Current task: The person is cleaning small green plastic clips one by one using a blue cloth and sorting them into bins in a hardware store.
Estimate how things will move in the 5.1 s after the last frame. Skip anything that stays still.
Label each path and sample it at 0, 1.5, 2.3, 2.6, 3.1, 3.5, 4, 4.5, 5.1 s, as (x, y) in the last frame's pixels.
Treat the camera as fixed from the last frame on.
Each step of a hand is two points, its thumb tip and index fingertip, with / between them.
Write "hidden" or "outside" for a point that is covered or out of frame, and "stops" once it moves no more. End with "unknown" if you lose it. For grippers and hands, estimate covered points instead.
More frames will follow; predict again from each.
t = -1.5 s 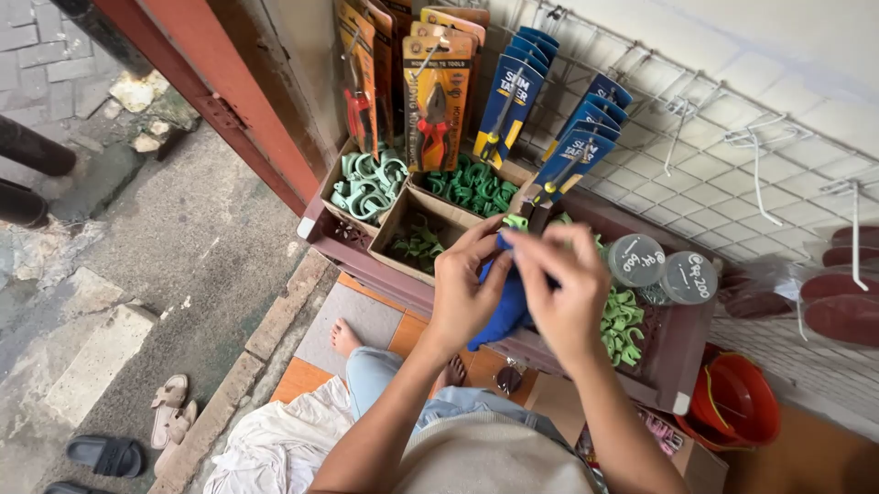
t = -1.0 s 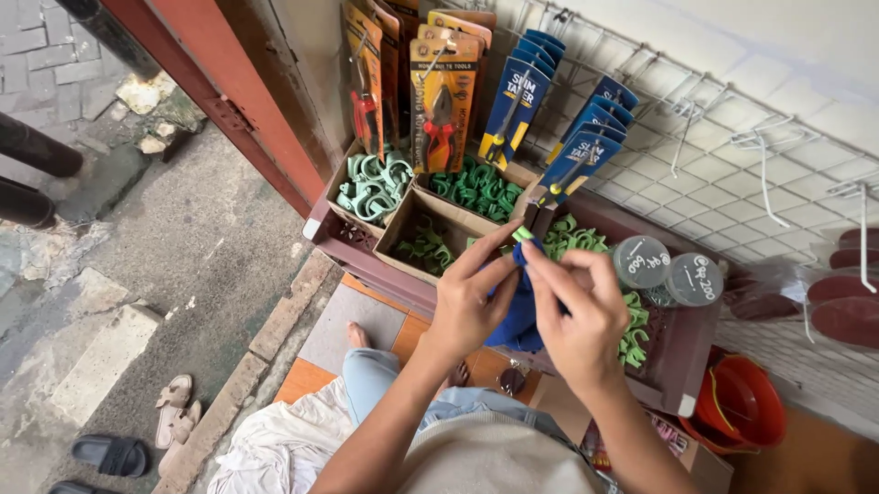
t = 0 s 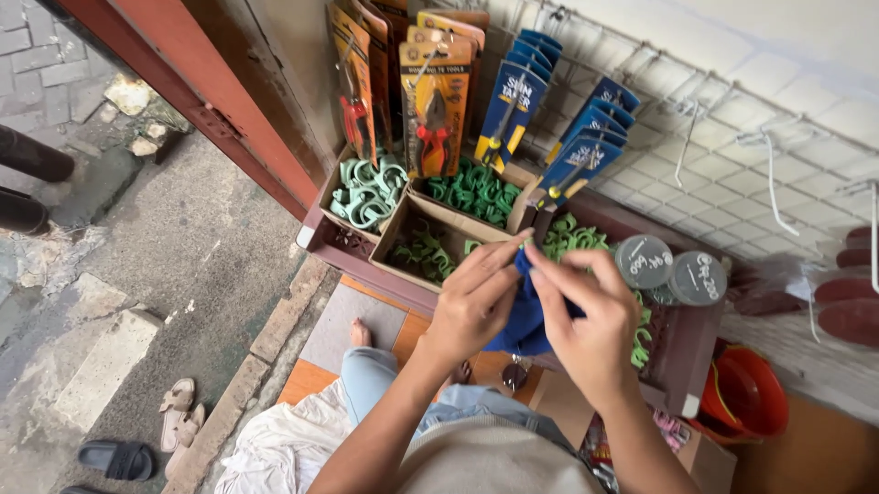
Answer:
blue cloth: (522, 313) (507, 321) (508, 319) (501, 318) (516, 310) (510, 310) (504, 312) (489, 317) (508, 310)
light green plastic clip: (523, 243) (510, 255) (511, 251) (493, 230) (516, 255) (512, 249) (503, 240) (495, 238) (488, 241)
left hand: (520, 262)/(527, 269) (509, 266)/(523, 257) (503, 260)/(523, 255) (489, 241)/(502, 225) (512, 267)/(529, 258) (519, 265)/(523, 253) (507, 257)/(512, 255) (475, 240)/(494, 269) (472, 237)/(486, 250)
right hand: (537, 265)/(526, 245) (527, 259)/(521, 243) (518, 259)/(519, 253) (518, 271)/(520, 269) (520, 230)/(513, 227) (527, 238)/(512, 226) (525, 257)/(513, 230) (506, 272)/(487, 253) (562, 269)/(543, 272)

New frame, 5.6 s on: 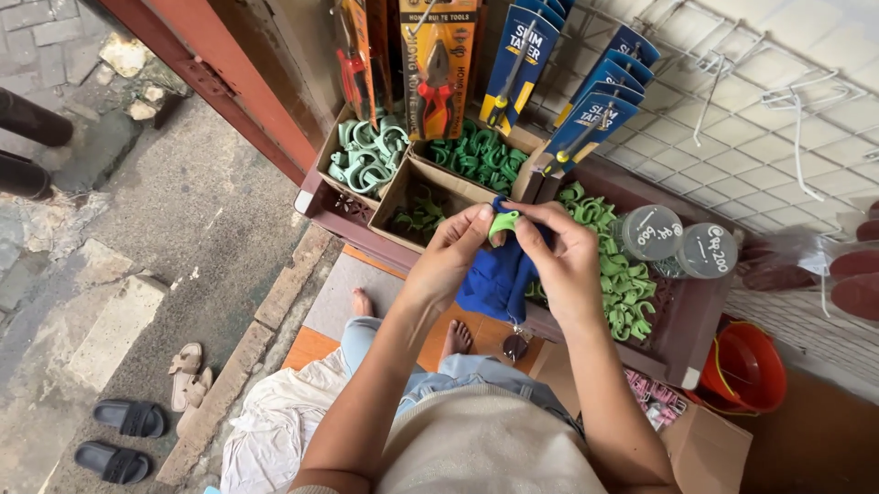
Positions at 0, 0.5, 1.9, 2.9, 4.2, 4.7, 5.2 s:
blue cloth: (499, 279) (505, 279) (519, 279) (517, 299) (522, 285) (723, 389) (746, 381)
light green plastic clip: (503, 224) (504, 228) (512, 216) (537, 257) (487, 228) hidden hidden
left hand: (492, 206)/(499, 237) (490, 204)/(500, 241) (494, 205)/(510, 227) (529, 245)/(535, 240) (494, 220)/(492, 210) (452, 215)/(435, 204) (560, 261)/(566, 237)
right hand: (513, 222)/(506, 206) (522, 223)/(523, 234) (560, 247)/(544, 235) (524, 267)/(530, 262) (566, 308)/(562, 301) outside/(872, 429) outside

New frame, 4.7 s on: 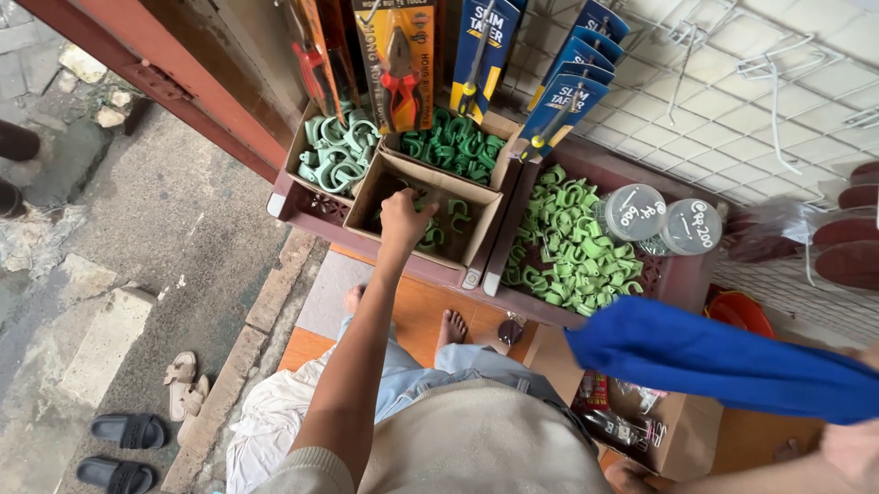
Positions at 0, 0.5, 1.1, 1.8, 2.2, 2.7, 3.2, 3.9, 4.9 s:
blue cloth: (714, 360) (736, 352) (687, 356) (692, 330) (537, 296) (507, 292) (494, 301) (474, 285) (470, 287)
light green plastic clip: hidden hidden hidden (537, 227) (520, 215) (507, 216) (483, 214) (484, 227) (493, 208)
left hand: (432, 209)/(414, 199) (543, 249)/(547, 225) (554, 297)/(569, 282) (522, 231)/(541, 209) (507, 226)/(522, 197) (499, 230)/(505, 222) (484, 238)/(483, 204) (482, 225)/(483, 218) (488, 215)/(488, 204)
right hand: (871, 399)/(859, 387) outside (793, 362)/(810, 340) (819, 323)/(874, 301) (532, 220)/(532, 210) (508, 227)/(481, 215) (502, 239)/(484, 219) (501, 222)/(480, 231) (492, 229)/(469, 229)

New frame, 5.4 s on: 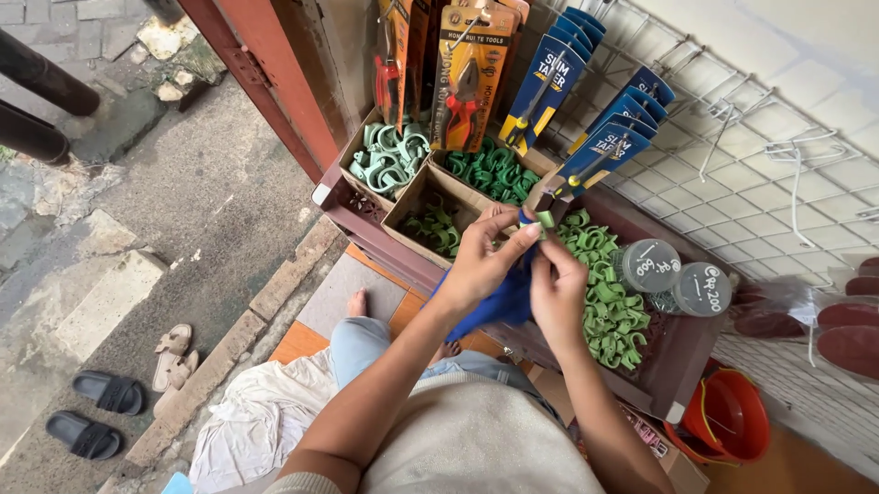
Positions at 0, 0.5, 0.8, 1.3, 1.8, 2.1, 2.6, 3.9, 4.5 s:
light green plastic clip: (544, 221) (541, 226) (538, 226) (532, 228) (537, 226) (527, 232) (526, 225) (523, 219) (531, 220)
left hand: (541, 231)/(541, 218) (533, 235)/(538, 223) (537, 229)/(532, 233) (524, 227)/(529, 229) (534, 231)/(534, 224) (531, 233)/(535, 222) (514, 215)/(526, 234) (519, 215)/(524, 223) (524, 221)/(534, 225)
right hand: (535, 247)/(515, 231) (533, 253)/(525, 222) (533, 246)/(512, 234) (527, 251)/(518, 228) (530, 244)/(509, 235) (552, 251)/(535, 214) (524, 250)/(513, 240) (520, 234)/(505, 221) (531, 242)/(520, 219)

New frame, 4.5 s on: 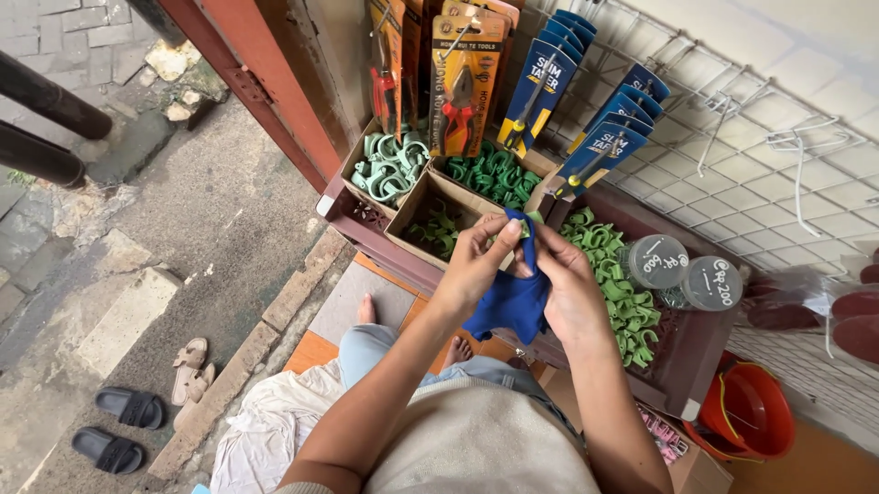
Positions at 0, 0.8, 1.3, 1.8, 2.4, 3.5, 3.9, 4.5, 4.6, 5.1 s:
left hand: (523, 224)/(534, 228) (515, 218)/(527, 230) (528, 223)/(534, 232) (511, 219)/(513, 226) (525, 221)/(528, 223) (524, 237)/(534, 242) (526, 234)/(537, 257) (524, 227)/(534, 255) (519, 222)/(534, 244) (528, 227)/(537, 247)
right hand: (531, 245)/(519, 222) (530, 253)/(520, 227) (535, 247)/(518, 244) (538, 249)/(518, 238) (537, 253)/(525, 229) (534, 259)/(522, 231) (536, 246)/(524, 221) stops

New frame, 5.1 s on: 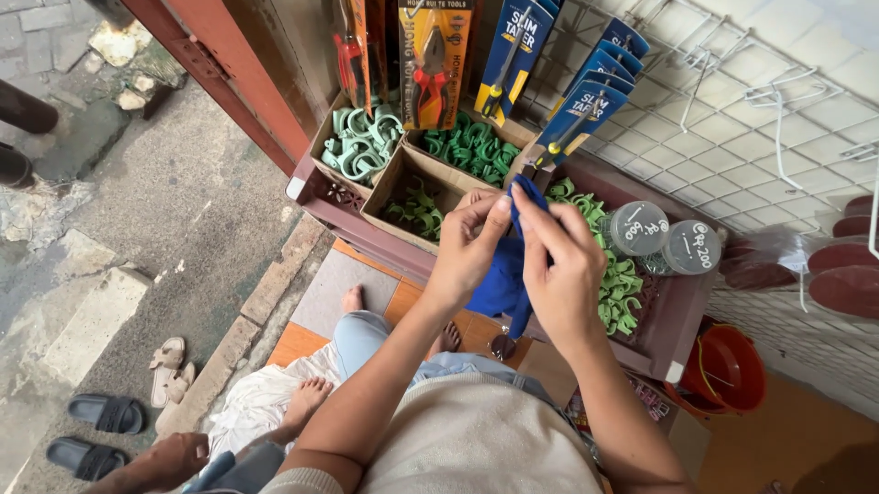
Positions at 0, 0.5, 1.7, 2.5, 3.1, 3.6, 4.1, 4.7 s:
left hand: (514, 196)/(524, 217) (494, 186)/(510, 207) (504, 196)/(507, 209) (488, 192)/(497, 197) (488, 197)/(497, 202) (506, 202)/(512, 206) (506, 200)/(512, 205) (495, 202)/(506, 212)
right hand: (527, 215)/(510, 190) (519, 201)/(499, 177) (506, 217)/(498, 214) (503, 220)/(491, 212) (510, 215)/(500, 210) stops

